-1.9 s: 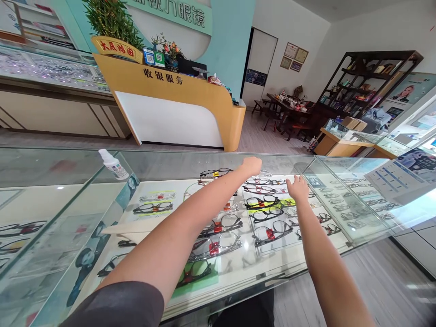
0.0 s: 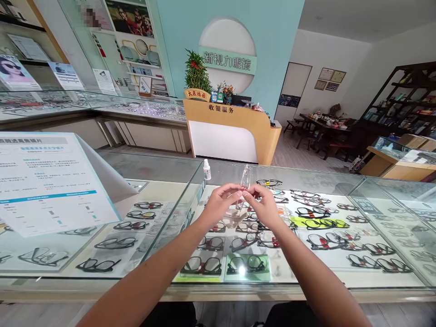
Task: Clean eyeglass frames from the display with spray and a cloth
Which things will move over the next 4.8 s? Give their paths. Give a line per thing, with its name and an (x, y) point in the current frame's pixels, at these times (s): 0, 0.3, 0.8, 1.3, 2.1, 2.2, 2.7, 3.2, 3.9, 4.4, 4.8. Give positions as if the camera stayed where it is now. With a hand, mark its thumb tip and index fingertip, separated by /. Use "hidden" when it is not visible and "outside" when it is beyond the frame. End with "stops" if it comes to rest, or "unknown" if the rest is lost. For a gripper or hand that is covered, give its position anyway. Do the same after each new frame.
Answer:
clear-framed eyeglasses with red tag: (244, 184) (243, 184) (240, 183) (240, 184) (221, 175) (222, 176) (239, 183) (236, 180) (233, 182) (235, 184) (240, 188)
left hand: (243, 191)/(243, 190) (241, 189)/(242, 188) (237, 185)/(237, 186) (239, 187)/(239, 188) (222, 174)/(223, 175) (223, 174)/(223, 175) (240, 188)/(240, 186) (233, 181)/(234, 183) (231, 178)/(232, 184) (234, 181)/(235, 189) (239, 185)/(239, 194)
right hand: (242, 191)/(245, 199) (244, 190)/(241, 196) (255, 182)/(250, 186) (256, 186)/(260, 172) (246, 192)/(245, 187) (246, 192)/(245, 188) (250, 191)/(248, 187) (273, 173)/(269, 168) (277, 176)/(271, 180) (274, 177)/(266, 179) (273, 179)/(262, 182)

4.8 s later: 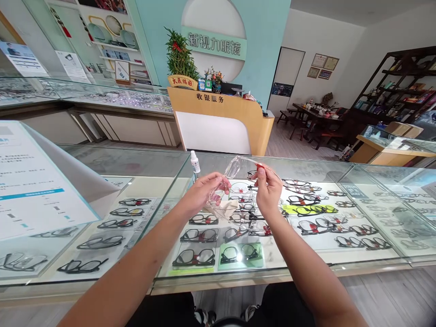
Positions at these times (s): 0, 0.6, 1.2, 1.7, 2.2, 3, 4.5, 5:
clear-framed eyeglasses with red tag: (227, 179) (227, 181) (231, 178) (244, 173) (249, 168) (272, 126) (239, 142) (247, 140)
small white spray bottle: (195, 162) (195, 162) (195, 162) (195, 162) (188, 158) hidden (212, 134) (217, 143)
left hand: (225, 176)/(227, 186) (226, 178)/(226, 187) (230, 183)/(227, 177) (203, 166)/(189, 160) (199, 157)/(197, 157) (171, 87)/(195, 147) (218, 123)/(216, 158) (235, 137)/(220, 163)
right hand: (262, 169)/(251, 172) (257, 169)/(249, 172) (224, 196)/(222, 184) (239, 183)/(233, 175) (244, 180)/(237, 173) (276, 133)/(258, 132) (243, 138)/(228, 146) (252, 134)/(239, 138)

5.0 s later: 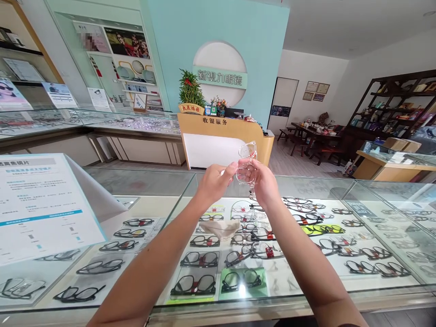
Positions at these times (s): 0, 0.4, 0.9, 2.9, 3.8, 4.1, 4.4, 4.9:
clear-framed eyeglasses with red tag: (247, 163) (246, 164) (247, 163) (251, 161) (255, 159) (253, 159) (247, 163) (239, 169)
small white spray bottle: (223, 172) (215, 165) (209, 178) (212, 185) stops
cream cleaning cloth: (222, 230) (222, 230) (222, 230) hidden (226, 230) (229, 201) (226, 174) (229, 160)
left hand: (237, 162)/(223, 185) (216, 152)/(219, 169) (214, 182)/(211, 180) unknown
right hand: (251, 159)/(240, 163) (251, 159)/(239, 163) (251, 159)/(240, 162) (255, 157)/(245, 160) (258, 154)/(248, 158) (258, 155)/(247, 158) (250, 158)/(239, 164) (241, 164)/(231, 171)

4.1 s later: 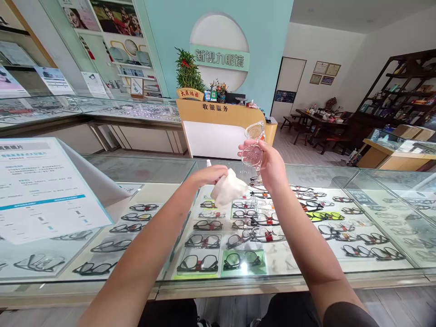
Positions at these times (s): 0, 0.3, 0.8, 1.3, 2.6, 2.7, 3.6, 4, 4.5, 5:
clear-framed eyeglasses with red tag: (253, 144) (246, 149) (238, 154) (233, 159) (239, 159) (239, 159) (242, 150) (241, 158) (241, 159) (234, 162)
cream cleaning cloth: (228, 188) (224, 160) (227, 144) (230, 148) (234, 151) (235, 151) (239, 167) (238, 156) (234, 155) (228, 157)
left hand: (230, 178)/(227, 177) (218, 149)/(219, 149) (221, 145)/(220, 143) (225, 145)/(220, 141) (236, 148)/(232, 157) (236, 148)/(233, 157) (234, 147)/(240, 148) (231, 144)/(238, 152) (241, 151)/(237, 150) (227, 137)/(226, 153)
right hand: (257, 139)/(246, 144) (249, 143)/(238, 149) (240, 149)/(229, 157) (234, 154)/(224, 164) (239, 153)/(229, 168) (240, 153)/(230, 167) (244, 148)/(233, 159) (243, 152)/(234, 165) (241, 155)/(233, 170) (232, 159)/(226, 176)

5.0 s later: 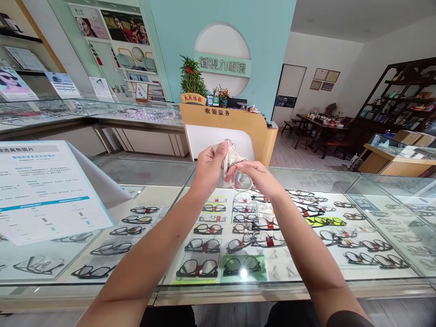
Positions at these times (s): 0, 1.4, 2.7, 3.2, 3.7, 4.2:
clear-framed eyeglasses with red tag: (236, 166) (242, 163) (243, 163) (245, 164) stops
cream cleaning cloth: (230, 161) (232, 157) (235, 161) (239, 164) (241, 166) (243, 167)
left hand: (230, 142)/(229, 157) (237, 152)/(235, 145) (244, 159)/(239, 149) (249, 160)/(244, 151) (248, 159)/(244, 152) (249, 159)/(244, 154)
right hand: (235, 163)/(229, 180) (240, 158)/(233, 175) (245, 157)/(249, 162) (251, 158)/(256, 162) (254, 160)/(261, 163) (256, 160)/(261, 159)

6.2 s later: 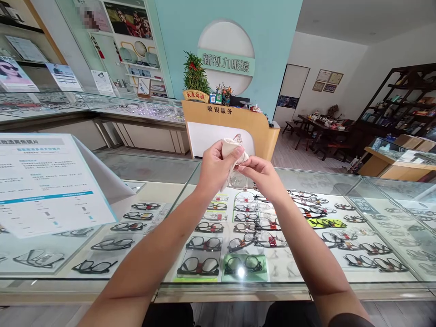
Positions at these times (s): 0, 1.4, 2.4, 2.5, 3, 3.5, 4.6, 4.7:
clear-framed eyeglasses with red tag: (237, 163) (253, 153) (257, 151) (260, 151) (261, 151) (256, 152) (266, 150) (261, 152)
cream cleaning cloth: (232, 154) (249, 176) (251, 172) (253, 171) (253, 170) (249, 166) (257, 169) (253, 167)
left hand: (246, 148)/(237, 153) (257, 156)/(251, 172) (266, 165)/(262, 164) (267, 167)/(264, 164) (270, 172)/(263, 159) (267, 165)/(258, 156) (271, 172)/(265, 157) (268, 168)/(262, 157)
right hand: (237, 168)/(240, 172) (261, 149)/(250, 154) (265, 146)/(250, 151) (267, 146)/(252, 150) (269, 146)/(254, 149) (264, 150)/(247, 154) (272, 146)/(254, 153) (269, 148)/(251, 154)

